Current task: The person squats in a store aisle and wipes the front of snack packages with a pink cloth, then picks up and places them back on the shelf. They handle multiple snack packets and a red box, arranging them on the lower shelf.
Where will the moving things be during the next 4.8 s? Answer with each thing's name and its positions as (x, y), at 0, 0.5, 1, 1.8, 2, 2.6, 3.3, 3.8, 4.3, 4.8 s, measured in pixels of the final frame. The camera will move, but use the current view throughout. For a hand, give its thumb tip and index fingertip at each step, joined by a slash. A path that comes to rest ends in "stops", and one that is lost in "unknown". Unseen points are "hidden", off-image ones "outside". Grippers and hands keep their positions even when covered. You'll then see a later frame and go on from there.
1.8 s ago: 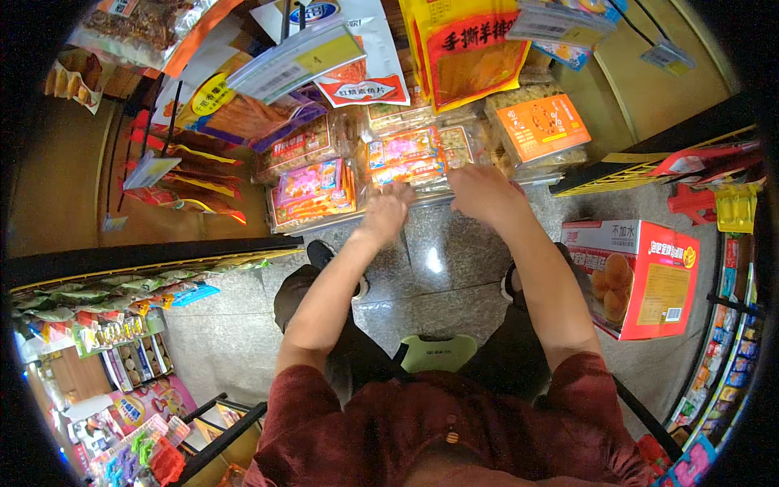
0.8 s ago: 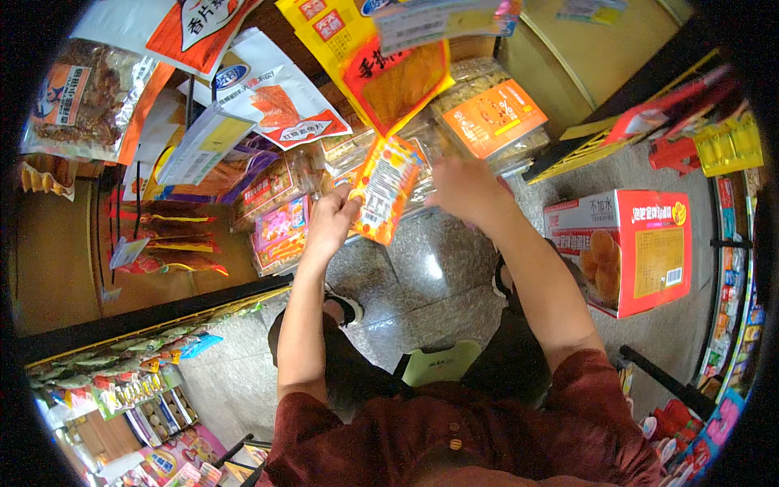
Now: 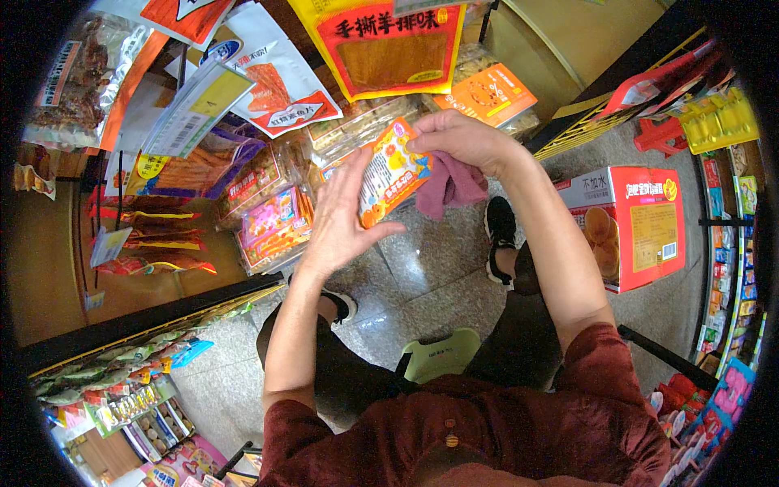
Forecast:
pink cloth: (450, 185) (430, 131) (390, 168) (460, 173) (466, 186) (548, 184) (527, 173) (523, 172) (523, 171) (506, 204)
orange packet with pink duck: (392, 173) (366, 176) (383, 162) (389, 184) (399, 195) (450, 111) (544, 26) (542, 37) outside (493, 3)
left hand: (388, 208)/(367, 154) (313, 162)/(390, 157) (324, 156)/(391, 151) (355, 169)/(380, 162) (369, 174)/(372, 158) (448, 84)/(445, 85) outside outside outside (366, 191)/(356, 177)
right hand: (405, 145)/(411, 157) (433, 69)/(428, 94) (341, 211)/(354, 202) (412, 127)/(407, 137) (414, 149)/(413, 158) (471, 152)/(478, 156) (459, 161)/(466, 160) (455, 165)/(463, 159) (455, 166)/(461, 158) (474, 170)/(480, 161)

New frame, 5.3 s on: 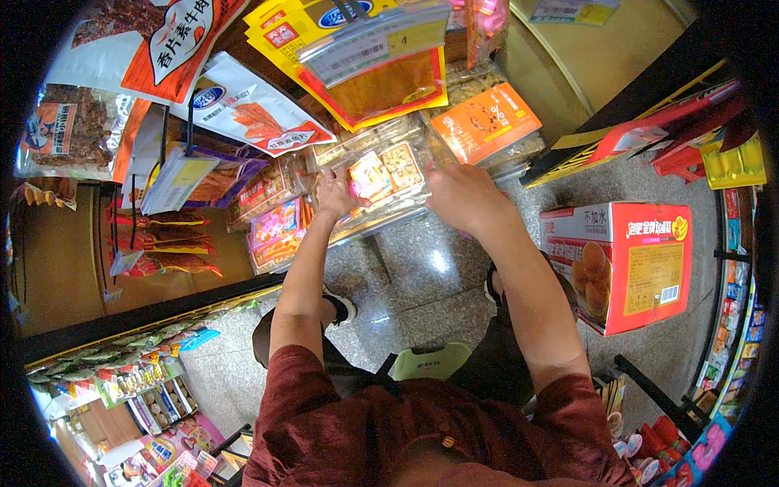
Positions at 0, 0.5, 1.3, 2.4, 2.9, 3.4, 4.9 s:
pink cloth: hidden hidden (414, 157) (386, 213) (417, 195) (379, 213) (406, 207)
orange packet with pink elephant: (369, 179) (363, 210) (390, 213) (326, 181) (352, 190) (349, 142) (366, 166)
left hand: (366, 204)/(343, 168) (359, 216)/(353, 201) (368, 234)/(364, 206) (260, 200)/(287, 179) (276, 194)/(293, 184) (292, 196)/(299, 176) (317, 204)/(328, 204)
right hand: (431, 201)/(440, 183) (377, 173)/(384, 154) (411, 117)/(409, 122) (353, 210)/(357, 183) (380, 198)/(380, 172) (353, 184)/(360, 186) (368, 187)/(378, 189)

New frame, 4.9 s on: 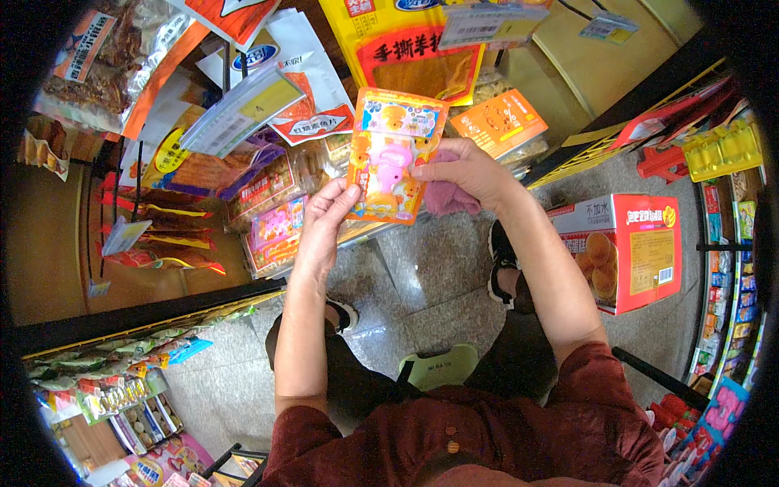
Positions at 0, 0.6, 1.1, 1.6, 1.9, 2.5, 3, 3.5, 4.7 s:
pink cloth: (448, 190) (449, 187) (418, 240) (480, 220) (467, 231) (479, 220) (484, 218) (478, 220) (397, 183)
orange packet with pink elephant: (393, 157) (401, 140) (372, 164) (495, 125) (582, 59) (582, 74) (530, 20) stops
pink packet with pink toy: (276, 224) (276, 224) (276, 224) (276, 224) (276, 224) (276, 224) (276, 224) (276, 224) (307, 209)
left hand: (353, 187)/(362, 189) (351, 185)/(359, 180) (312, 181)/(313, 178) (469, 102)/(465, 100) (555, 34)/(555, 32) (553, 8)/(554, 6) (551, 64)/(511, 14) (296, 234)/(294, 237) (306, 223)/(308, 212)
right hand: (413, 168)/(418, 173) (420, 149)/(419, 157) (394, 239)/(396, 242) (439, 242)/(441, 238) (432, 252)/(430, 250) (435, 241)/(430, 236) (416, 232)/(409, 209) (436, 247)/(439, 244) (392, 188)/(392, 168)

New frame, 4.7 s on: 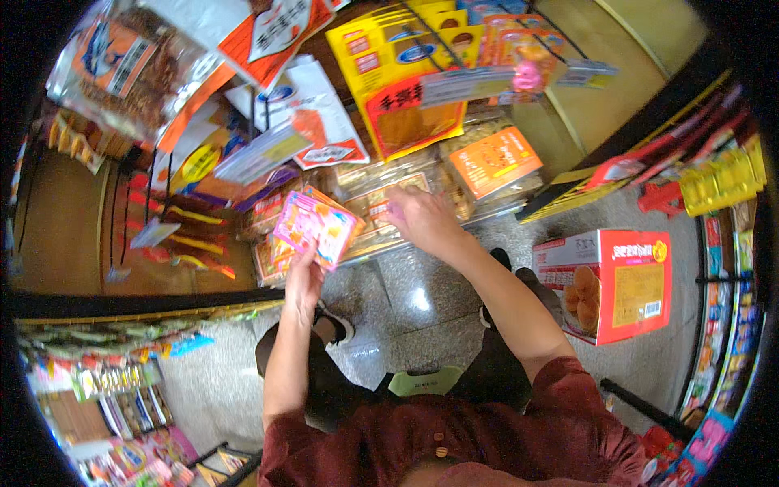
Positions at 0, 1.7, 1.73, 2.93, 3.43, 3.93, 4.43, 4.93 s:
pink cloth: (394, 212) (355, 223) (354, 218) (427, 219) (422, 216) (424, 215) (430, 223) (436, 232)
pink packet with pink toy: (314, 228) (380, 258) (383, 258) (350, 230) (356, 226) stops
orange packet with yellow duck: (336, 213) (402, 209) (403, 206) (386, 200) (388, 191) (397, 188) (391, 190) (389, 187)
left hand: (312, 240)/(315, 231) (385, 258)/(382, 237) (388, 260)/(384, 237) (359, 239)/(353, 214) (356, 238)/(351, 215) (360, 239)/(357, 217) (363, 239)/(357, 213) (369, 237)/(363, 211)
right hand: (389, 216)/(392, 198) (363, 246)/(362, 232) (369, 239)/(368, 227) (412, 178)/(405, 183) (411, 178)/(404, 183) (415, 174)/(410, 180) (416, 178)/(409, 183) (412, 195)/(407, 199)

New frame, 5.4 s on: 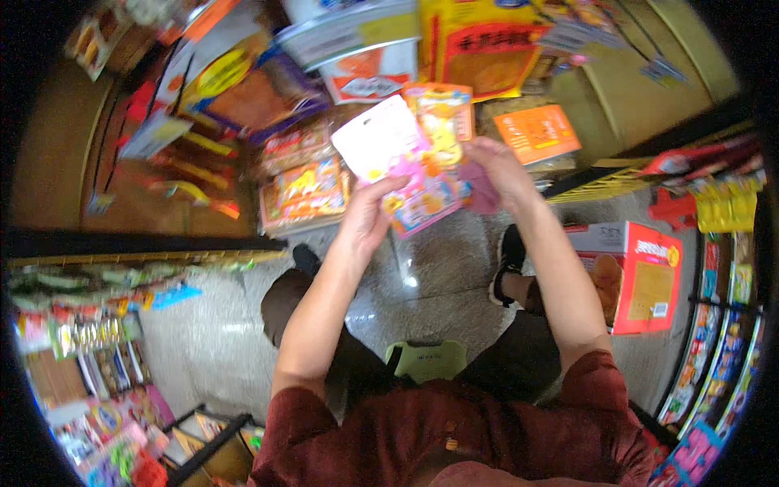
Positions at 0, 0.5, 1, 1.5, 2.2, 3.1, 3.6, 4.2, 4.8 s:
pink cloth: (482, 189) (484, 190) (541, 198) (587, 206) (585, 211) (564, 183) (554, 205) (556, 221) hidden
orange packet with pink elephant: (587, 52) (587, 52) (587, 52) (587, 52) (598, 52) (614, 54) (614, 54) (614, 54) hidden
orange packet with yellow duck: (441, 134) (447, 135) (490, 172) (526, 175) (527, 197) (540, 148) (524, 135) (579, 106) (597, 81)
left hand: (402, 179)/(399, 159) (393, 180)/(387, 157) (399, 178)/(398, 168) (391, 153)/(400, 151) (573, 50)/(555, 32) (519, 105)/(519, 105) (500, 84)/(498, 86) (583, 68)/(573, 64) (598, 41)/(602, 33)
right hand: (465, 143)/(456, 147) (470, 143)/(468, 156) (515, 175)/(520, 176) (548, 176)/(548, 176) (548, 186)/(544, 190) (570, 149)/(565, 150) (558, 182)/(558, 189) (552, 189)/(549, 186) (549, 183)/(543, 184)

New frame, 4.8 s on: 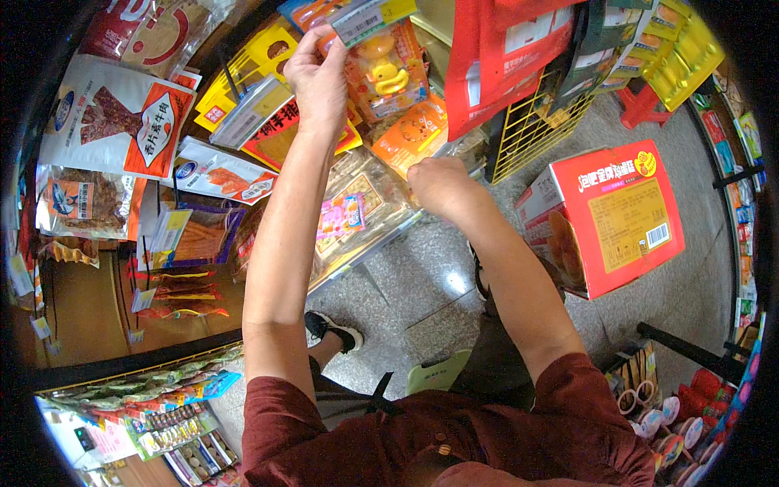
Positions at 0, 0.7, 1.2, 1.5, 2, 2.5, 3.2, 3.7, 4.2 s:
pink cloth: hidden hidden hidden (410, 238) (360, 277) (328, 262) (342, 272) (357, 281) (400, 384)
orange packet with yellow duck: (383, 68) (399, 51) (366, 58) (366, 58) (366, 58) hidden hidden hidden hidden
orange packet with yellow toy: (277, 272) (277, 272) (277, 272) (277, 272) (277, 272) (277, 272) (281, 262) (287, 251) (336, 304)
left hand: (342, 39)/(343, 27) (342, 31)/(325, 21) (294, 441)/(283, 422) outside (230, 479)/(222, 476) (242, 299)/(246, 301) (227, 282)/(233, 278) (256, 328)/(241, 313) (327, 362)/(329, 336)
right hand: (423, 186)/(424, 188) (421, 190)/(424, 192) (405, 193)/(411, 193) (376, 217)/(384, 217) (344, 260)/(349, 261) (309, 255)/(314, 254) (336, 226)/(339, 231) (337, 268)/(334, 260) (369, 365)/(372, 360)

